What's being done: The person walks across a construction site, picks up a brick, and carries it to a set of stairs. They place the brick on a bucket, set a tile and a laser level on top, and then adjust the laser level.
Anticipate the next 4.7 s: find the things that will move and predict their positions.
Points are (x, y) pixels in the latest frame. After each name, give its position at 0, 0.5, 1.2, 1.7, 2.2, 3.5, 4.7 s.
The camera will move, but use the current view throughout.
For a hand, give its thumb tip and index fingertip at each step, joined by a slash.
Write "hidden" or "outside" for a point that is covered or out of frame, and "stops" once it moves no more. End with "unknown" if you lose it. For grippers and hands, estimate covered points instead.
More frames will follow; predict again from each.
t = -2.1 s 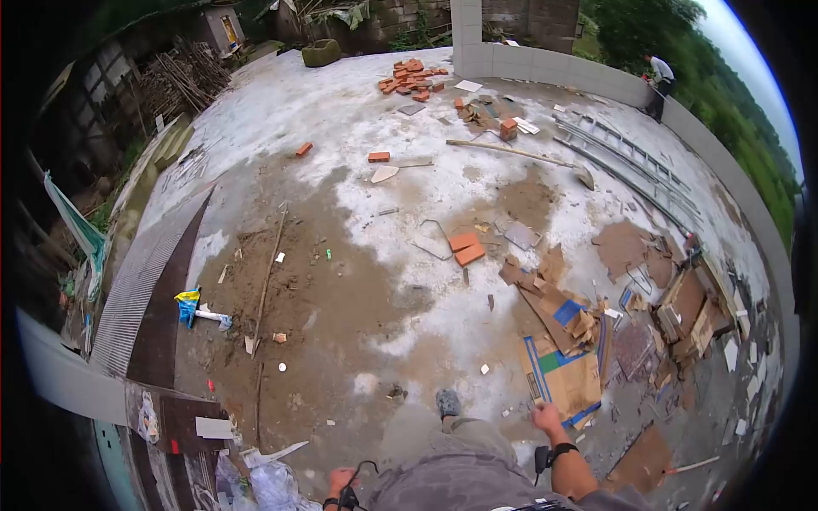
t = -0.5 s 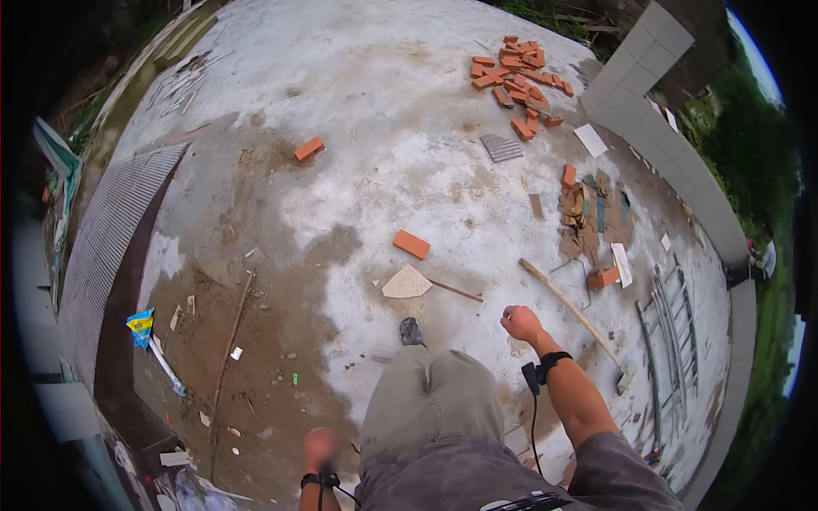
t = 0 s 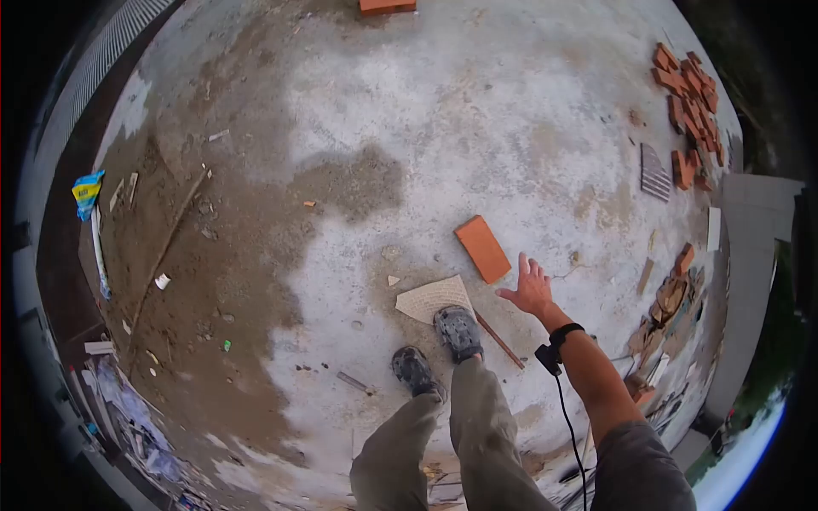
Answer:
orange brick: (482, 248) (482, 277) (483, 438) (257, 495) (185, 488) (161, 491) (150, 491)

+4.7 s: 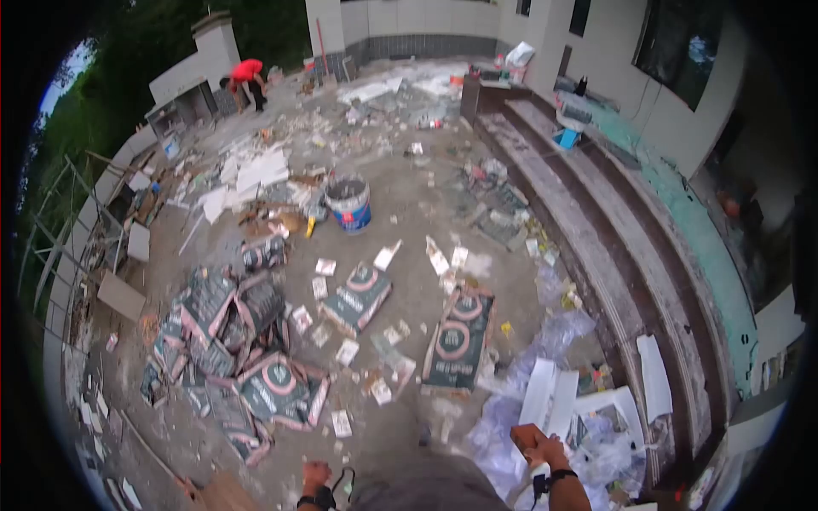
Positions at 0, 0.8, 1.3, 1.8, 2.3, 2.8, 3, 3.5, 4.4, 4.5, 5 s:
orange brick: (528, 442) (485, 207) (462, 137) (427, 114) (378, 84) (348, 67) (340, 71) (324, 64) (299, 59) (296, 58) (287, 56)
left hand: (328, 466)/(329, 470) (346, 218)/(346, 222) (350, 152)/(351, 155) (340, 121)/(340, 124) (313, 105)/(313, 108) (297, 101)/(298, 101) (286, 90)/(287, 91) (268, 87)/(269, 87) (253, 72)/(254, 73) stops
right hand: (525, 453)/(537, 439) (476, 231)/(488, 242) (459, 137)/(468, 140) (428, 109)/(434, 115) (389, 84)/(388, 88) (347, 65)/(352, 68) (340, 69)/(344, 72) (319, 66)/(322, 69) (294, 65)/(297, 68) (294, 65)/(295, 69) (286, 56)/(289, 57)

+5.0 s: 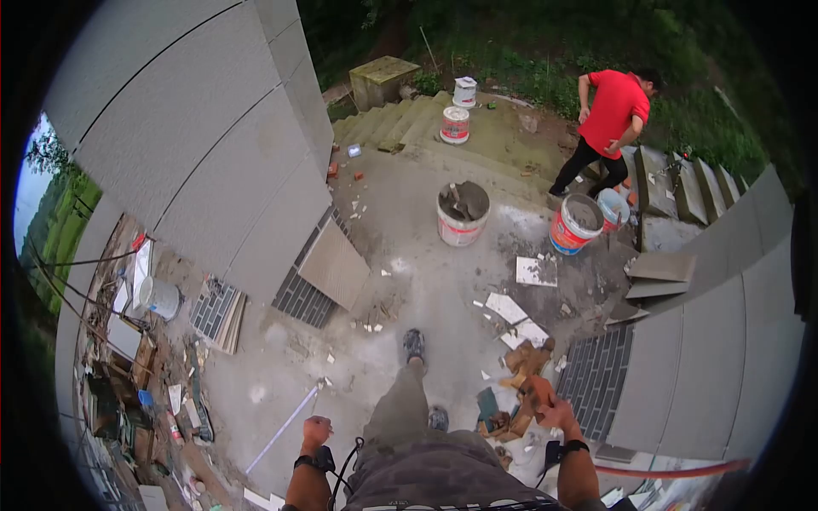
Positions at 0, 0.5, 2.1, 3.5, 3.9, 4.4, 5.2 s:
orange brick: (542, 396) (528, 317) (504, 141) (508, 41) (484, 51) (471, 70) (464, 77)
left hand: (326, 420)/(329, 422) (353, 238)/(355, 241) (420, 98)/(419, 99) (464, 64)/(463, 67) (472, 67)/(467, 71) (470, 75)/(466, 77) (476, 73)/(472, 75)
right hand: (536, 417)/(546, 401) (500, 303)/(500, 311) (499, 129)/(502, 135) (507, 37)/(506, 40) (487, 46)/(483, 47) (474, 64)/(468, 64) (465, 72)/(460, 72)

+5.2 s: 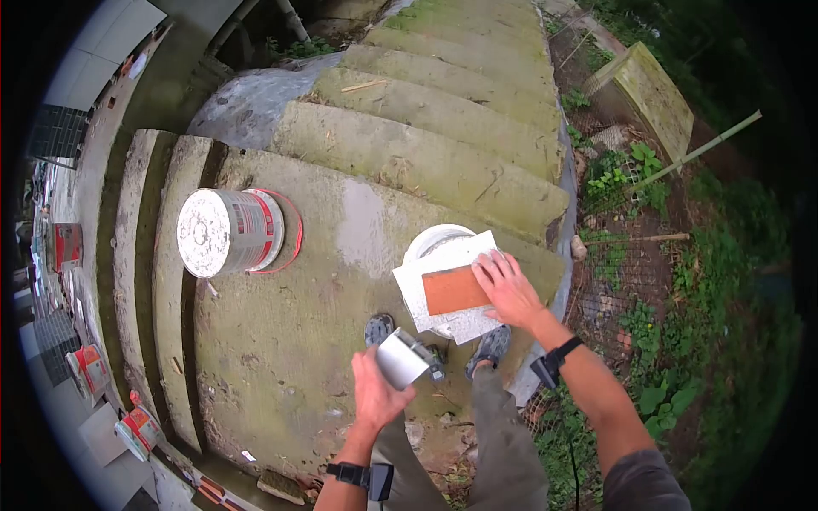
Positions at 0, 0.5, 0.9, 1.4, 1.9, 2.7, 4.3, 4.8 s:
small white-topped metal lift platform: (403, 359) (468, 451) (462, 418) (453, 373) (412, 329) (443, 378) hidden hidden
left hand: (406, 385)/(376, 350) (466, 484)/(438, 442) unknown
right hand: (489, 306)/(478, 272) (527, 426)/(534, 410) unknown

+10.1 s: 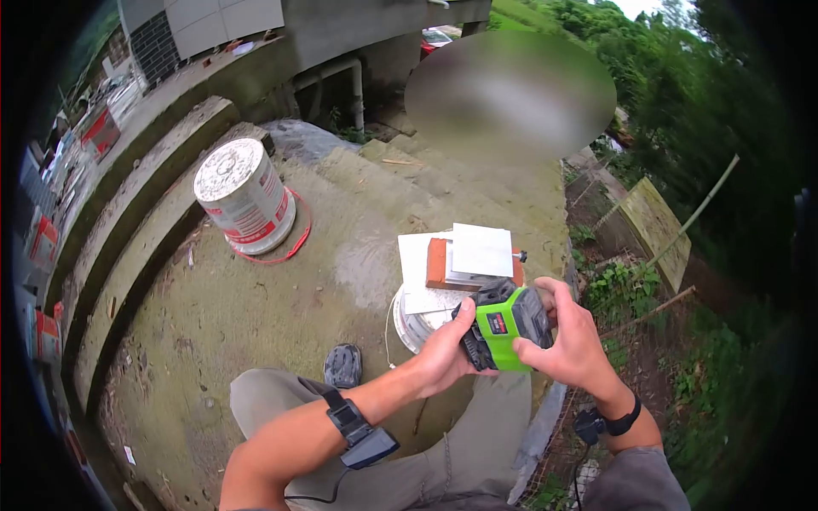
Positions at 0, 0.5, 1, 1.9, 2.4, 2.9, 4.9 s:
green and black laser level: (505, 328) (514, 312) (512, 227) (491, 229) stops
left hand: (470, 297)/(506, 316) (488, 316)/(514, 290) (431, 263)/(437, 265) (455, 271)/(455, 273) (447, 275)/(448, 278) (463, 300)/(464, 305) unknown
right hand: (522, 341)/(542, 285) (527, 331)/(545, 281) (533, 246)/(532, 194) (504, 248)/(491, 196) (571, 210)/(565, 206) (557, 316)/(551, 331) unknown

